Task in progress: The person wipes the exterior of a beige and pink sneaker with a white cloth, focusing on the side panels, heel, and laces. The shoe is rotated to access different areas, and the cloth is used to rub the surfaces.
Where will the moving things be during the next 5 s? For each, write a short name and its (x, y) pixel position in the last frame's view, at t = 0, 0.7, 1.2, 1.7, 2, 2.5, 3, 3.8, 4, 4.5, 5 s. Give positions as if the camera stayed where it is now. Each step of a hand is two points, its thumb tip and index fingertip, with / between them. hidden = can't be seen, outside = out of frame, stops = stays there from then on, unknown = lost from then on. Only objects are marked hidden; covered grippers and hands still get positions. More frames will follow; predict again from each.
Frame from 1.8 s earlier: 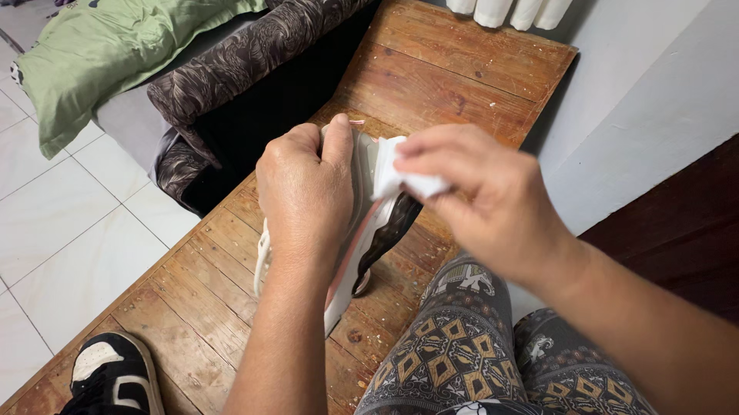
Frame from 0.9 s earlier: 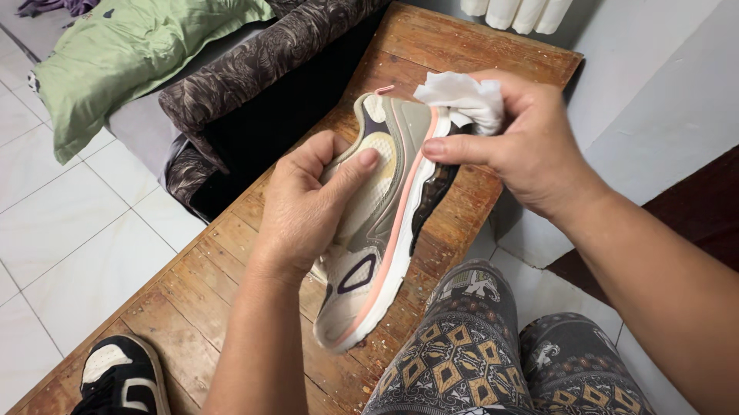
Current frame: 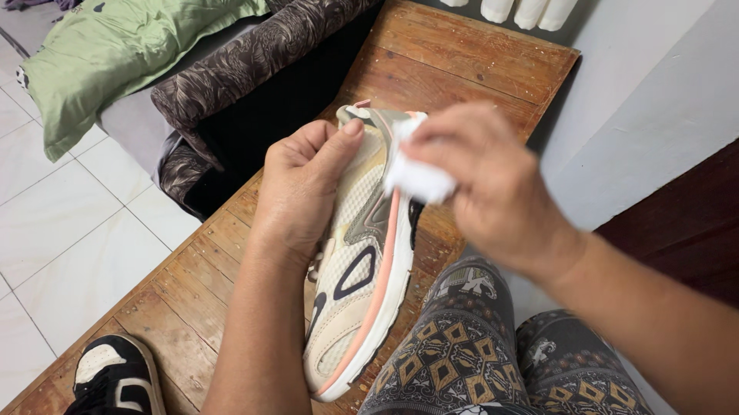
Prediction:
beige and pink sneaker: (365, 244) (365, 251) (371, 255) (369, 255) (373, 250) (367, 251) (369, 251) (374, 238) (368, 232) (371, 230) (375, 240)
white cloth: (416, 173) (428, 159) (430, 158) (421, 181) (430, 162) (414, 200) (409, 199) (408, 177) (404, 199) (410, 190) (411, 159)
left hand: (354, 122)/(356, 159) (356, 131)/(355, 165) (367, 136)/(372, 164) (360, 134)/(367, 160) (360, 128)/(366, 158) (348, 124)/(352, 156) (347, 126)/(351, 157) (341, 115)/(351, 142) (322, 112)/(336, 134) (323, 109)/(333, 136) (337, 113)/(347, 141)
right hand: (415, 173)/(404, 163) (429, 149)/(409, 140) (441, 148)/(419, 148) (422, 172)/(411, 169) (426, 151)/(412, 142) (393, 206)/(395, 183) (403, 198)/(399, 182) (400, 178)/(389, 165) (386, 198)/(375, 185) (388, 194)/(376, 177) (433, 155)/(391, 141)

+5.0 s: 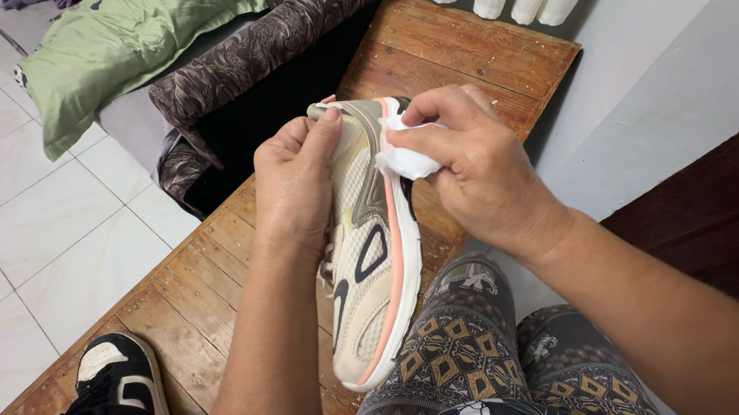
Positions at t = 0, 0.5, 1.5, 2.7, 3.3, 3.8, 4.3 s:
beige and pink sneaker: (372, 237) (365, 237) (359, 219) (358, 215) (361, 217) (348, 193) (345, 198)
white cloth: (406, 156) (397, 176) (396, 191) (388, 210) (395, 170) (391, 168) (404, 164)
left hand: (332, 110)/(343, 139) (324, 114)/(335, 140) (304, 95)/(318, 120) (295, 100)/(312, 120) (308, 88)/(324, 111) (255, 100)/(282, 117) (336, 110)/(304, 96)
right hand: (429, 151)/(386, 137) (408, 162)/(376, 161) (388, 196)/(371, 181) (388, 212)/(369, 200) (396, 156)/(367, 156) (396, 185)/(372, 178) (391, 185)/(379, 171)

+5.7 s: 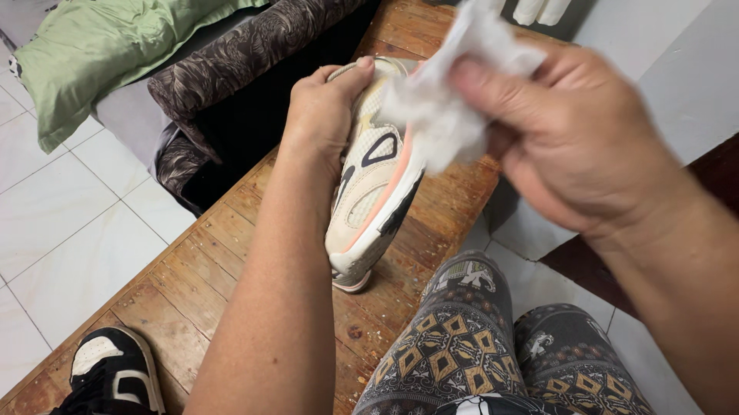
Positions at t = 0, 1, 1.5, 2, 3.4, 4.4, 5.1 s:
beige and pink sneaker: (374, 173) (378, 184) (377, 186) (376, 188) (374, 179) (371, 187) (375, 186)
white cloth: (453, 92) (401, 151) (409, 178) (398, 168) (405, 135) (401, 169) (401, 152)
left hand: (370, 57)/(373, 70) (369, 67)/(372, 81) (365, 77)/(366, 87) (359, 69)/(362, 83) (353, 65)/(356, 78) (344, 61)/(341, 83) (354, 82)/(347, 101)
right hand: (474, 77)/(443, 70) (419, 164)/(403, 153) (412, 196)/(404, 187) (413, 187)/(413, 177) (405, 149)/(401, 140) (413, 183)/(405, 176) (412, 165)/(401, 159)

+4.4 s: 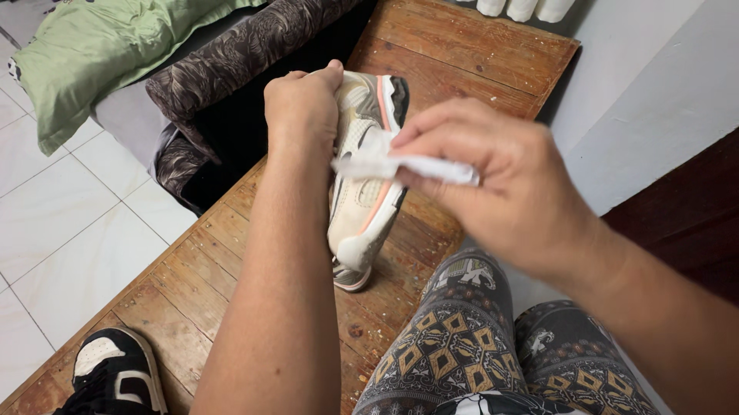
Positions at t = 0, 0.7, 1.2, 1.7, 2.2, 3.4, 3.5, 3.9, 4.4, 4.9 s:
white cloth: (395, 165) (395, 148) (392, 159) (392, 188) (403, 155) (415, 127) (408, 136) (395, 153) (396, 151) (400, 140)
left hand: (338, 58)/(336, 80) (349, 79)/(342, 98) (347, 74)/(348, 92) (344, 79)/(345, 94) (341, 86)/(333, 101) (324, 114)/(316, 130) (324, 115)/(315, 130) (327, 116)/(324, 141) (325, 108)/(321, 137) (323, 109)/(322, 140)
right hand: (407, 179)/(399, 172) (407, 161)/(396, 155) (401, 173)/(391, 166) (400, 200)/(387, 190) (415, 178)/(403, 173) (370, 206)/(391, 127) (368, 212)/(394, 124) (392, 165)/(384, 149) (394, 163)/(384, 152) (397, 148)/(390, 143)

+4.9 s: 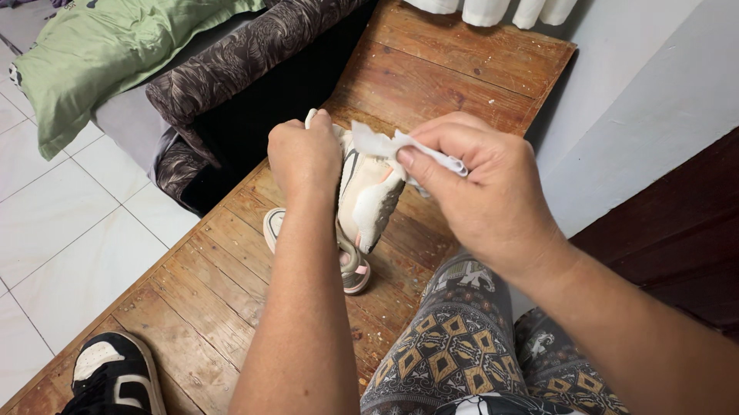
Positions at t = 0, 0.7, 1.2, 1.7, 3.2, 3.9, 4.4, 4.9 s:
white cloth: (398, 145) (389, 187) (393, 177) (398, 157) (390, 189) (407, 139) (404, 146) (396, 155)
right hand: (396, 154)/(389, 148) (383, 195)/(381, 182) (381, 181)/(380, 167) (396, 162)/(393, 156) (391, 196)/(384, 184) (409, 145)/(399, 142) (406, 151)/(400, 145) (404, 167)/(395, 164)

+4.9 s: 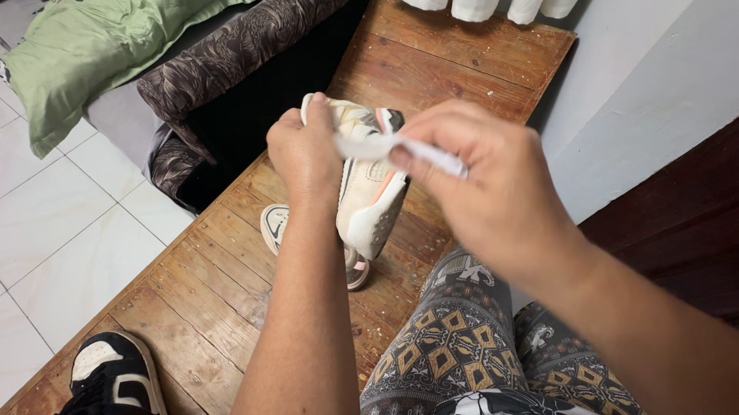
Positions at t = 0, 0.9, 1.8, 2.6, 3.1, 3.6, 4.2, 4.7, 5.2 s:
beige and pink sneaker: (369, 182) (375, 191) (372, 185) (364, 168) (385, 149) (369, 189) (374, 187) (376, 192) (379, 193)
white cloth: (395, 148) (394, 158) (398, 159) (394, 190) (462, 85) (416, 149) (419, 115) (419, 111) (437, 98)
left hand: (317, 95)/(327, 128) (330, 98)/(334, 136) (318, 98)/(326, 131) (320, 102)/(323, 133) (359, 90)/(340, 130) (320, 116)/(317, 145) (330, 127)/(323, 156) (331, 136)/(325, 161) (334, 136)/(335, 162)
right hand: (403, 159)/(394, 156) (400, 173)/(392, 167) (409, 168)/(402, 159) (393, 202)/(389, 176) (419, 155)/(445, 78) (427, 162)/(405, 133) (415, 130)/(405, 112) (410, 126)/(399, 114) (432, 101)/(416, 110)

